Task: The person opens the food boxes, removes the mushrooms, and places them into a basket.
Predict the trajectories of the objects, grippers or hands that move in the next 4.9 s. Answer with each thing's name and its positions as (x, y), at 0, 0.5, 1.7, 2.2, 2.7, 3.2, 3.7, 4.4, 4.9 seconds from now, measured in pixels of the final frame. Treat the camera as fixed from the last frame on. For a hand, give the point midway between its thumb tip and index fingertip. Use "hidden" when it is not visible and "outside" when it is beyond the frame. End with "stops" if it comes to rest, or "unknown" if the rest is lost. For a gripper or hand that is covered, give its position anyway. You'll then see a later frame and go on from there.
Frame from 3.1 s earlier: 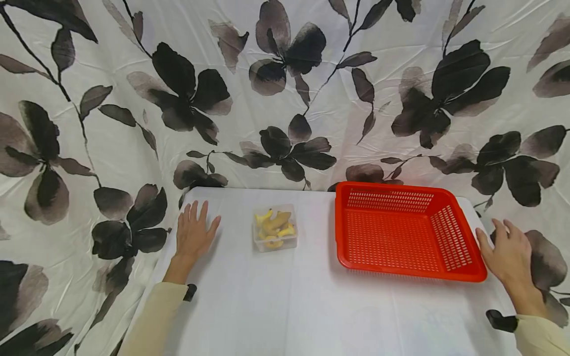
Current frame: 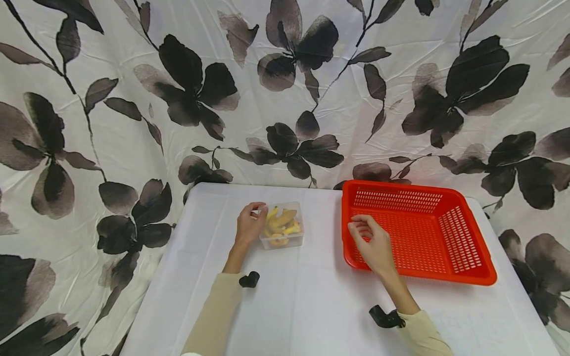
clear plastic food box with hinged lid: (281, 225) (281, 228) (283, 237) stops
left hand: (258, 207) (257, 209) (260, 217) (263, 233) (262, 238) (264, 238) (263, 238) (260, 235) (256, 225)
right hand: (341, 222) (313, 228) (282, 256) (279, 253) (277, 249) (277, 248) (277, 244) (288, 232) (292, 215)

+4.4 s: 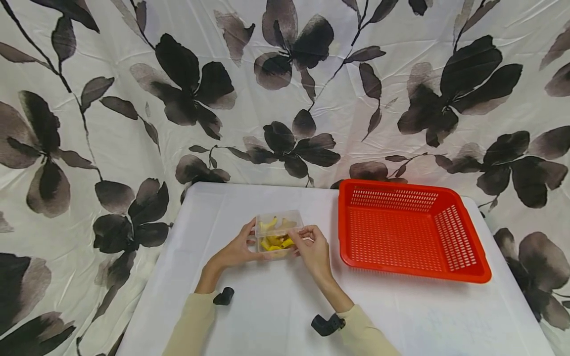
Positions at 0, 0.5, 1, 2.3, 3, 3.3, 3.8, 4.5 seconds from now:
left hand: (257, 234) (253, 224) stops
right hand: (285, 230) (289, 214) (287, 203) (285, 190) (282, 207) (274, 221) (272, 239) (278, 227)

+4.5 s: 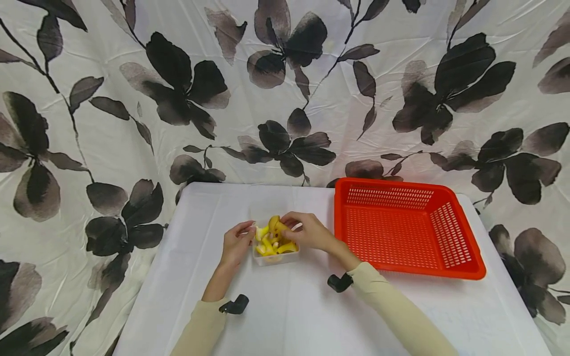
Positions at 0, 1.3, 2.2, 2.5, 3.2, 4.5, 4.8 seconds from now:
large tan thick-stemmed mushroom: (278, 228) (336, 213) (355, 226) (353, 232) (354, 236) stops
right hand: (273, 227) (329, 208) (350, 220) (346, 228) (351, 236) (321, 213) (306, 214)

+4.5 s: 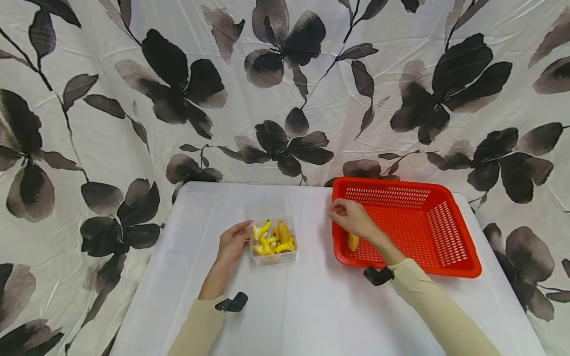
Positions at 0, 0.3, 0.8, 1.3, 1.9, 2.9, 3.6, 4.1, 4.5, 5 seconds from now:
small yellow chanterelle mushroom: (285, 246) (285, 246) (285, 246) (284, 246) (283, 245) (296, 227) (326, 220) (350, 219) (364, 224) (367, 239)
right hand: (319, 213) (304, 213) (280, 225) (271, 243) (268, 243) (285, 218) (317, 210) (343, 208) (356, 214) (356, 229)

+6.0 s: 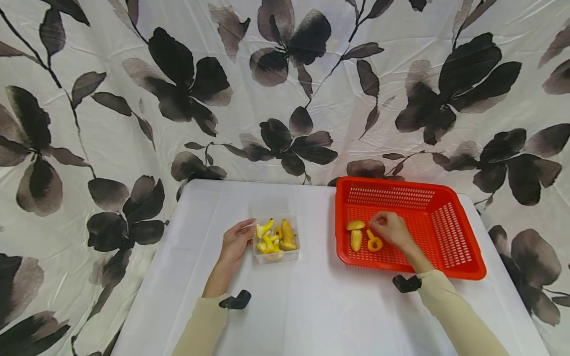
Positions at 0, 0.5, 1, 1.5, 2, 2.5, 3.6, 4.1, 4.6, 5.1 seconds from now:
small yellow chanterelle mushroom: (264, 228) (264, 228) (264, 228) (264, 228) (264, 228) (264, 228) (274, 223) (291, 219) (315, 213) (343, 209)
right hand: (361, 223) (348, 212) (328, 207) (304, 208) (281, 220) (266, 226) (271, 213) (287, 206) (310, 201) (341, 198)

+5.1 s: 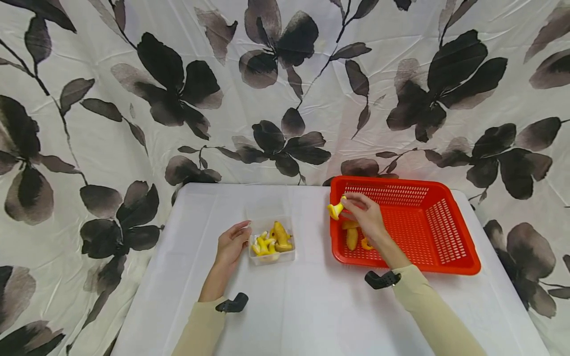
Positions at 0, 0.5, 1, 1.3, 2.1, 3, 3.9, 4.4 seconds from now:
small yellow chanterelle mushroom: (337, 209) (364, 211) (378, 223) (379, 229) (382, 234) (387, 234) stops
right hand: (335, 197) (361, 202) (372, 211) (371, 218) (371, 221) (351, 207) (311, 204) (283, 216)

